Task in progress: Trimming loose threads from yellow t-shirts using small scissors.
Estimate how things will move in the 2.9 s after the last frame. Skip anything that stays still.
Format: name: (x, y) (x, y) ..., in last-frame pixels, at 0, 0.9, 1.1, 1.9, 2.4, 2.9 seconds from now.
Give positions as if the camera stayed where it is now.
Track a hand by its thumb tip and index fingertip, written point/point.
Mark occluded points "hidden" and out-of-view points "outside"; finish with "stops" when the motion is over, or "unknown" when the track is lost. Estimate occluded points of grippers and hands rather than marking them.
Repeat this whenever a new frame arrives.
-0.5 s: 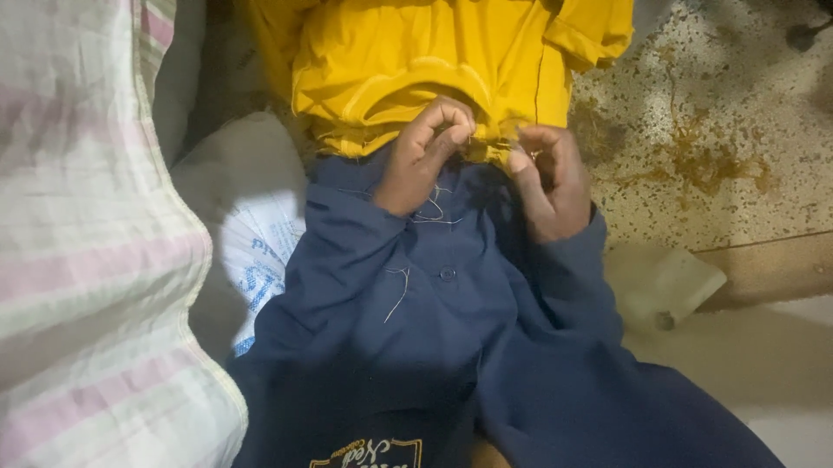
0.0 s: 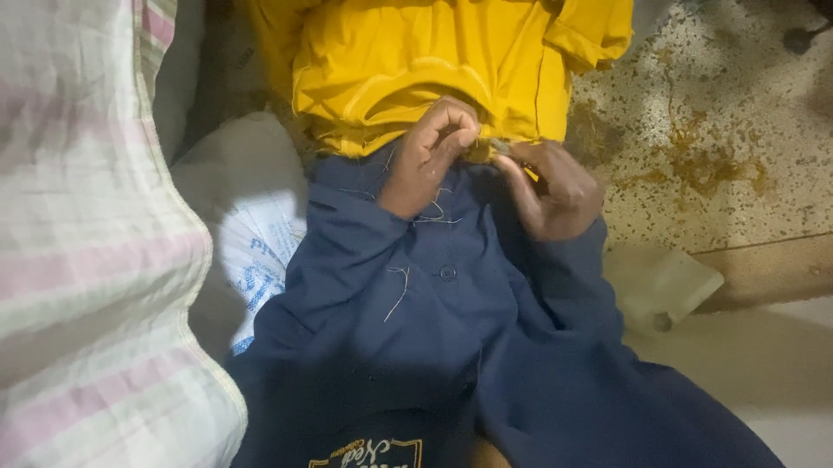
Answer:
small thread scissors: (515, 157) (522, 127) (530, 124) (525, 147) (491, 86) (640, 91)
left hand: (473, 129)/(475, 136) (459, 119)/(466, 123) (452, 111)/(454, 113) (468, 122)/(468, 118) (280, 119)/(294, 153) (254, 152)/(236, 163)
right hand: (499, 164)/(508, 147) (494, 134)/(499, 131) (509, 131)/(504, 132) (515, 148)/(532, 132) (474, 85)/(496, 92) (633, 67)/(637, 84)

